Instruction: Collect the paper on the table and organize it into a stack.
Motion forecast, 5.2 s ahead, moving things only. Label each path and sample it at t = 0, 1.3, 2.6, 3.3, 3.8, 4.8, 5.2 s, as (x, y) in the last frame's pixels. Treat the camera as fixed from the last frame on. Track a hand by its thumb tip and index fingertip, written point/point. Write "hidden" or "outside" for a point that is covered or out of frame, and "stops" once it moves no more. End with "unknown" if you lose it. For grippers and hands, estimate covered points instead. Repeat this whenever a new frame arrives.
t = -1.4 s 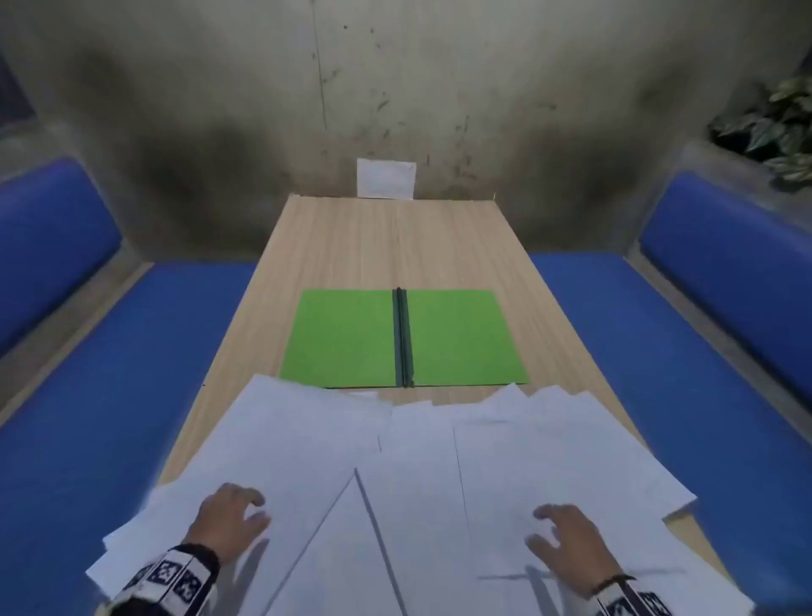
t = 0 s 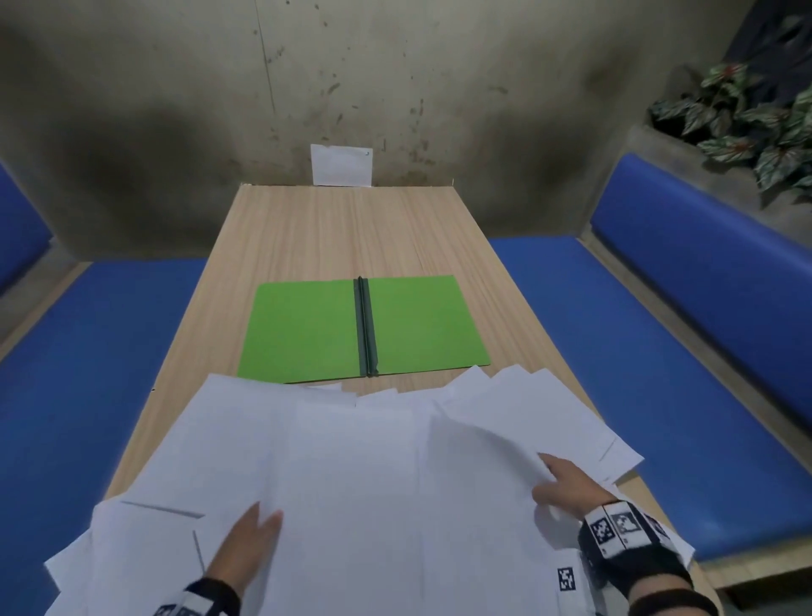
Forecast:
stack of white paper sheets: (406, 514) (379, 440) (361, 523) (230, 482) (240, 487) (244, 504) (223, 503)
small bunch of white paper sheets: hidden hidden hidden (422, 511) (423, 501) (435, 496) (420, 492)
left hand: (277, 518)/(272, 509) (333, 474)/(319, 478) (258, 557)/(217, 540) (183, 493)/(164, 494) (187, 502)/(176, 493) (189, 510)/(183, 501) (172, 523)/(162, 513)
right hand: (533, 500)/(518, 473) (438, 465)/(443, 441) (561, 506)/(559, 492) (481, 498)/(483, 502) (472, 491)/(476, 472) (476, 491)/(478, 449) (469, 447)/(469, 440)

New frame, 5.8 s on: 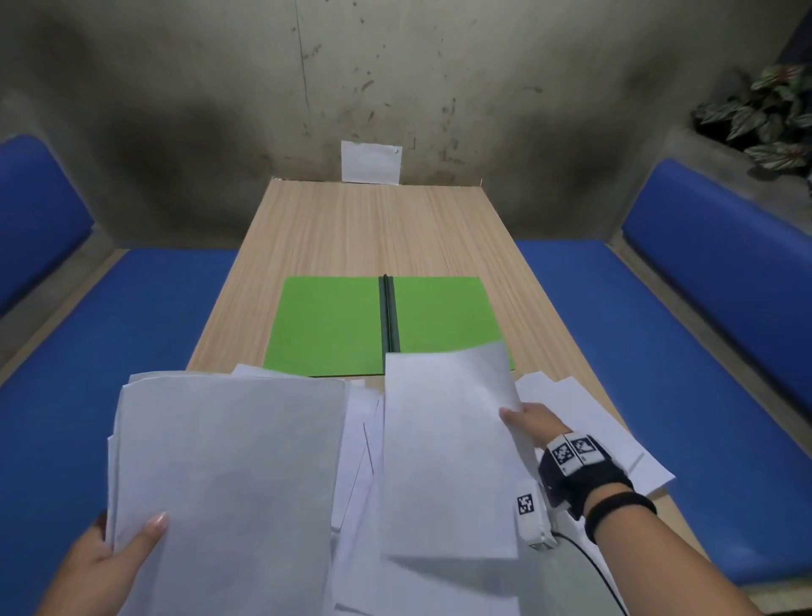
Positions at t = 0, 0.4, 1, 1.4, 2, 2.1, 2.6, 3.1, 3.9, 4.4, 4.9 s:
stack of white paper sheets: (228, 495) (234, 495) (325, 476) (378, 455) (415, 467) (418, 461) (489, 484) (489, 492) (484, 492) (460, 509) (533, 488)
small bunch of white paper sheets: (450, 455) (440, 490) (483, 429) hidden hidden hidden hidden hidden hidden hidden hidden
bunch of white paper sheets: hidden hidden hidden (220, 447) (220, 447) (220, 447) (263, 444) (268, 447) (233, 532) (230, 510) (334, 491)
left hand: (180, 511)/(154, 506) (185, 513)/(165, 504) (278, 507)/(284, 463) (331, 432)/(325, 421) (374, 462)/(320, 404) (370, 481)/(357, 450) (257, 475)/(203, 496) (254, 479)/(214, 505) (153, 582)/(133, 571) (144, 545)/(155, 519) (297, 464)/(313, 448)
right hand: (501, 413)/(501, 422) (489, 479)/(515, 456) (496, 407)/(498, 400) (457, 438)/(454, 418) (462, 458)/(468, 431) (454, 464)/(457, 456) (547, 487)/(556, 476) (544, 515)/(555, 506) (542, 515)/(558, 505) (529, 521)/(534, 533) (579, 511)/(596, 516)

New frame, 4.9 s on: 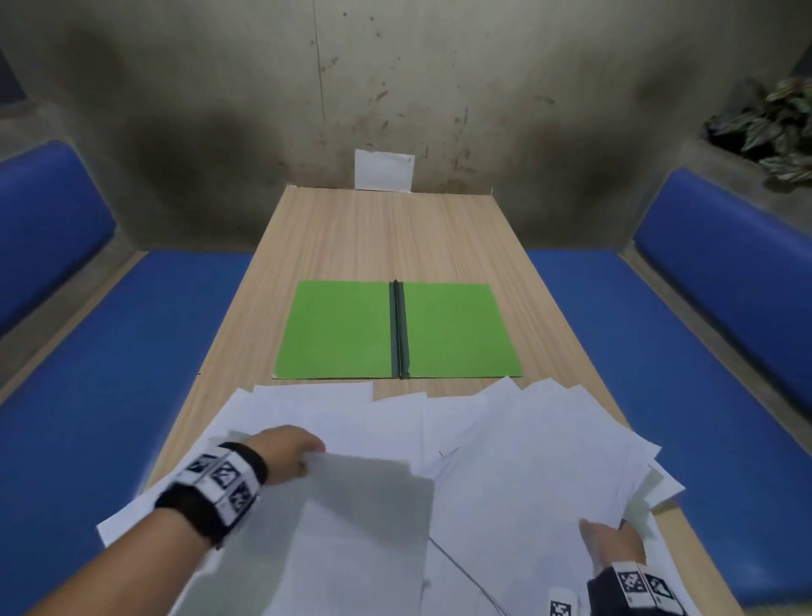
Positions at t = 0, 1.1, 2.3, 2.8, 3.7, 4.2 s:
stack of white paper sheets: (539, 495) (618, 397) (544, 512) (551, 466) (430, 473) (409, 430)
bunch of white paper sheets: (343, 489) (346, 450) (328, 463) (323, 423) hidden hidden
left hand: (307, 462)/(322, 447) (289, 435)/(291, 423) (270, 474)/(274, 449) (274, 436)/(266, 412) (363, 476)/(358, 459) (339, 456)/(314, 425)
right hand: (585, 519)/(603, 525) (666, 444)/(665, 450) (620, 540)/(622, 538) (607, 465)/(606, 441) (513, 431)/(482, 438) (472, 458)/(478, 425)

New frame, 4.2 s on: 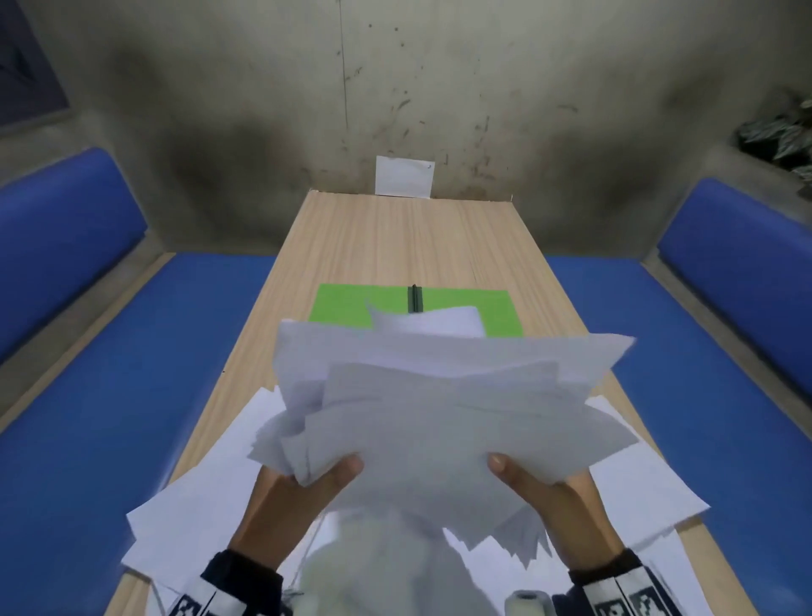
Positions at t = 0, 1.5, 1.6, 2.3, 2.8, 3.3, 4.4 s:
stack of white paper sheets: (431, 432) hidden (432, 477) (425, 448) (406, 441) (422, 435) (401, 468)

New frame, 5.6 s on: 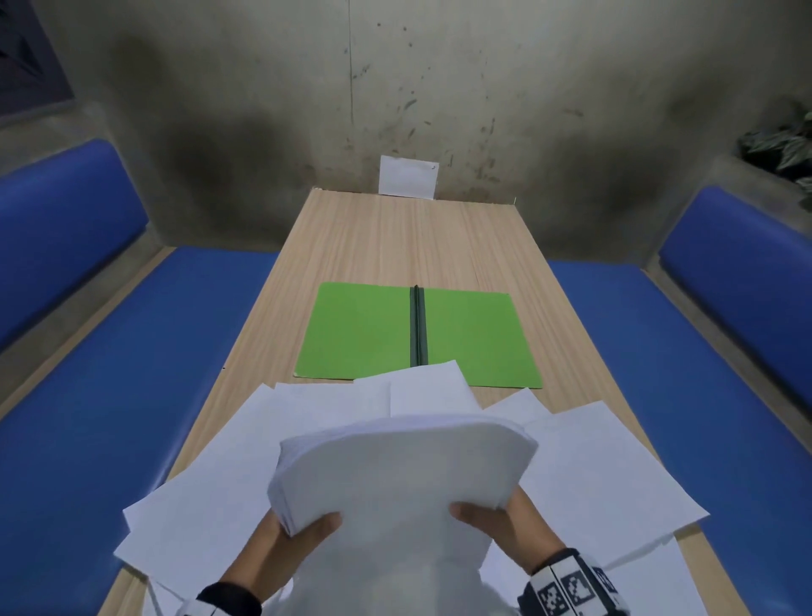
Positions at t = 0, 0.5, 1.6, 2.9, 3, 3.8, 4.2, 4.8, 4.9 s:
stack of white paper sheets: (400, 489) (289, 490) (274, 503) (236, 542) (228, 543) (263, 523) (283, 513) (393, 485) (392, 484)
bunch of white paper sheets: (425, 391) (425, 391) (453, 513) (399, 453) (365, 485) (440, 410) (482, 368) hidden hidden
left hand: (350, 512)/(330, 490) (237, 480)/(235, 468) (221, 480)/(197, 465) (211, 561)/(185, 585) (214, 568)/(189, 580) unknown
right hand: (448, 511)/(447, 490) (498, 477)/(516, 462) (507, 525)/(520, 500) (438, 485)/(440, 474) (421, 498)/(417, 491) unknown

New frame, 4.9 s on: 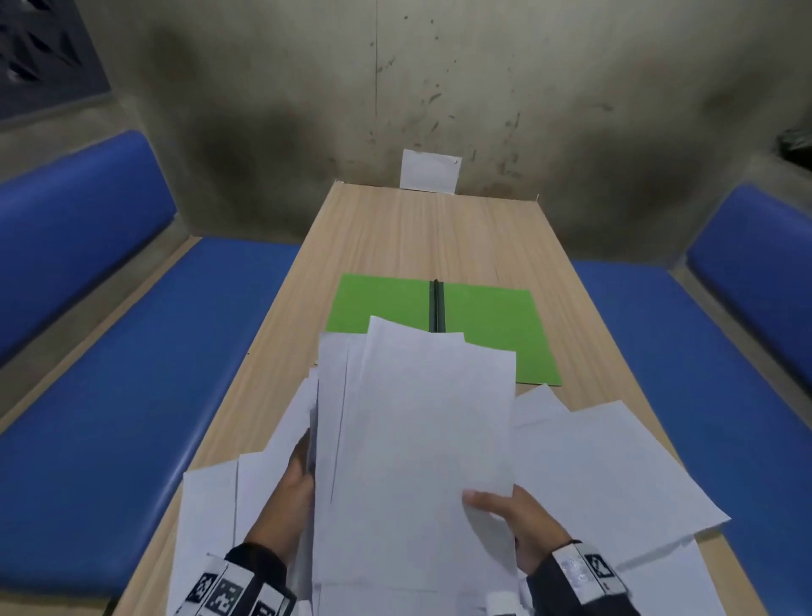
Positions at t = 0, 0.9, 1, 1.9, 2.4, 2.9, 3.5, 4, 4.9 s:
stack of white paper sheets: (412, 470) (409, 450) (408, 449) (408, 471) (400, 477) (402, 448) (427, 440) (323, 435) (275, 453)
loose white paper sheets: (612, 480) (612, 480) (612, 480) (612, 480) (612, 480) (612, 480) (612, 480) (608, 487) (623, 548)
left hand: (337, 436)/(332, 408) (354, 403)/(341, 404) (345, 398)/(336, 397) (372, 497)/(364, 466) (349, 501)/(347, 439) (348, 434)/(334, 347) (350, 439)/(349, 406) (273, 444)/(266, 453) (237, 462)/(229, 466)
right hand: (463, 507)/(452, 483) (504, 406)/(486, 397) (500, 387)/(512, 374) (460, 456)/(461, 438) (455, 481)/(454, 446) (461, 436)/(493, 465) (496, 415)/(497, 421) (615, 506)/(651, 542) (699, 602)/(714, 607)

